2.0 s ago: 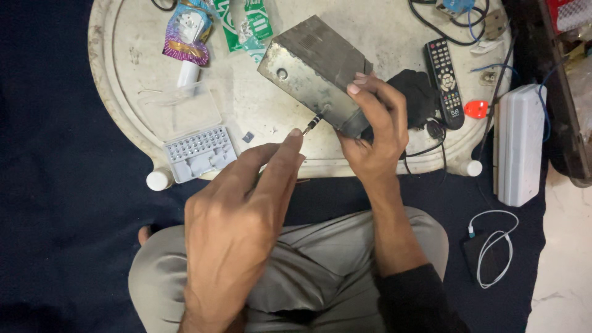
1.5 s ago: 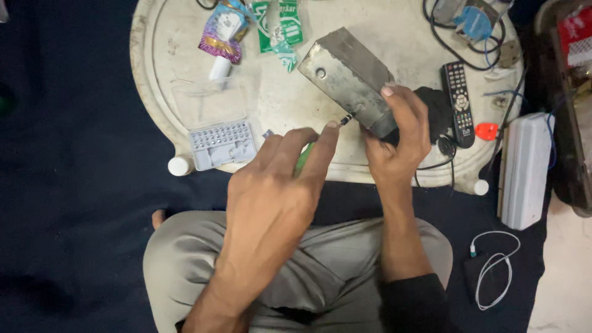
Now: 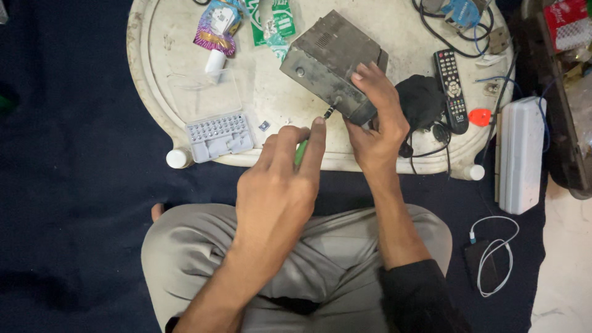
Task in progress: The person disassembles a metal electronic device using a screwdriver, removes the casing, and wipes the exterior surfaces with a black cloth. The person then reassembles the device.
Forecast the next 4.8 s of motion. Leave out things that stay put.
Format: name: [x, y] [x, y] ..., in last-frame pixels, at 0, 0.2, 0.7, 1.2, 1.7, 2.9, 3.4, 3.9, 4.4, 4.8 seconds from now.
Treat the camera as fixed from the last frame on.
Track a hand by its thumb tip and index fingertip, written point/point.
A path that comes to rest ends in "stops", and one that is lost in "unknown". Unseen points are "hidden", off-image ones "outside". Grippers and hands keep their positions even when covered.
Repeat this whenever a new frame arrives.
green-handled screwdriver: [307, 142] [305, 143] [313, 136] [308, 137] [313, 130] [299, 151] [301, 151] [306, 141] stops
left hand: [303, 170]/[316, 120] [303, 169]/[313, 121] [313, 141]/[308, 126] [309, 145]/[305, 124] [306, 150]/[310, 121] [301, 165]/[315, 124] [301, 169]/[312, 126] [307, 145]/[302, 127] [308, 149]/[308, 130] [308, 150]/[305, 129]
right hand: [344, 110]/[357, 78] [345, 110]/[354, 79] [345, 114]/[355, 85] [347, 113]/[354, 83] [347, 112]/[355, 83] [343, 113]/[355, 86] [341, 118]/[352, 88] [342, 122]/[344, 94] [354, 115]/[357, 85] [347, 113]/[357, 87]

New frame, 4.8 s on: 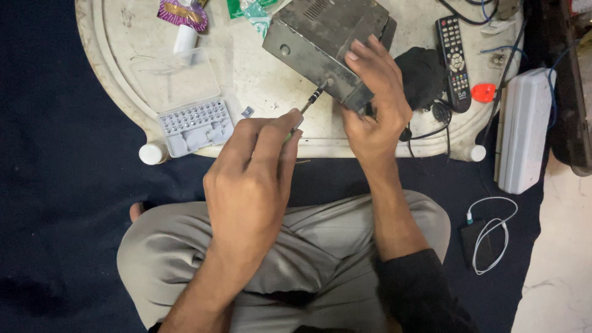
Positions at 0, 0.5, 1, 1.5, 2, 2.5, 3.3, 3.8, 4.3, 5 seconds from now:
green-handled screwdriver: [296, 123] [295, 123] [294, 124] [294, 120] [295, 123] [284, 130] [287, 126] [287, 126] [288, 123] [292, 120]
left hand: [296, 137]/[292, 114] [296, 135]/[291, 113] [296, 137]/[290, 115] [294, 135]/[291, 112] [299, 136]/[291, 115] [292, 134]/[269, 122] [296, 138]/[274, 143] [297, 134]/[276, 142] [300, 134]/[274, 151] [283, 148]/[289, 124]
right hand: [341, 89]/[352, 59] [344, 91]/[350, 58] [341, 92]/[349, 60] [340, 95]/[346, 60] [337, 97]/[341, 65] [331, 99]/[334, 70] [329, 93]/[333, 65] [329, 91]/[335, 63] [333, 90]/[341, 60] [328, 92]/[343, 62]

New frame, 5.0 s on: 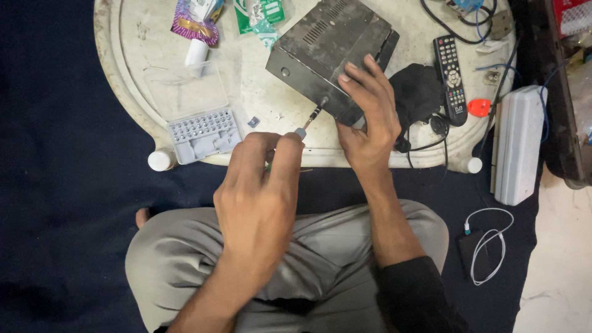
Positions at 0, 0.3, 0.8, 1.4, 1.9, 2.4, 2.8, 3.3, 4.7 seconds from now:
green-handled screwdriver: [298, 135] [299, 137] [297, 135] [296, 137] [297, 136] [297, 136] [295, 138] [296, 138] [287, 144]
left hand: [289, 161]/[295, 139] [290, 159]/[293, 137] [302, 147]/[288, 136] [305, 145]/[284, 137] [305, 145]/[286, 135] [306, 145]/[287, 138] [306, 142]/[283, 155] [306, 151]/[287, 155] [293, 146]/[276, 153]

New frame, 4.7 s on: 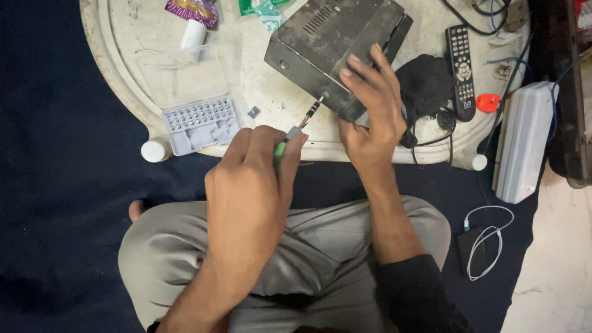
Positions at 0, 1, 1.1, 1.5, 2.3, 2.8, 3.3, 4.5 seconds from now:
left hand: [299, 138]/[280, 145] [302, 139]/[283, 136] [302, 138]/[283, 135] [304, 141]/[284, 136] [303, 143]/[288, 133] [297, 152]/[292, 126] [300, 145]/[283, 131] [302, 145]/[277, 152]

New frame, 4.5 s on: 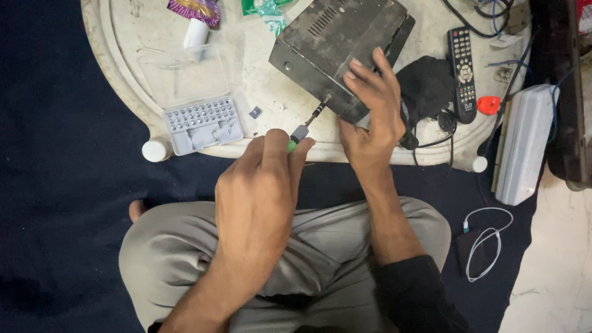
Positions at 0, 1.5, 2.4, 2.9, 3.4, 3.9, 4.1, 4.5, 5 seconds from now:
green-handled screwdriver: [299, 134] [294, 136] [296, 136] [259, 113] [277, 94] [265, 110] stops
left hand: [306, 148]/[281, 155] [303, 143]/[275, 149] [307, 142]/[282, 144] [269, 120]/[252, 118] [289, 109]/[270, 96] [323, 109]/[318, 94] [327, 108]/[318, 97] [328, 107]/[321, 97] [327, 103]/[324, 95]

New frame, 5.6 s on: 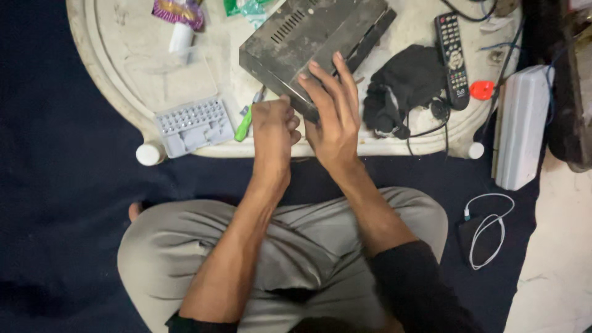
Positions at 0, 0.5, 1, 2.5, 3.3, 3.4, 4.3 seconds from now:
black plastic front panel: [364, 51] [361, 54] [358, 57] [359, 54] [359, 57] [361, 55] [347, 66]
left hand: [285, 97]/[288, 109] [282, 95]/[283, 101] [287, 97]/[284, 96] [272, 98]/[280, 101] [274, 102]/[282, 115] [274, 102]/[279, 116] [272, 90]/[286, 113]
right hand: [310, 108]/[305, 78] [299, 106]/[310, 76] [298, 106]/[311, 78] [302, 115]/[302, 81] [316, 117]/[302, 83] [318, 118]/[301, 83] [327, 90]/[363, 64]

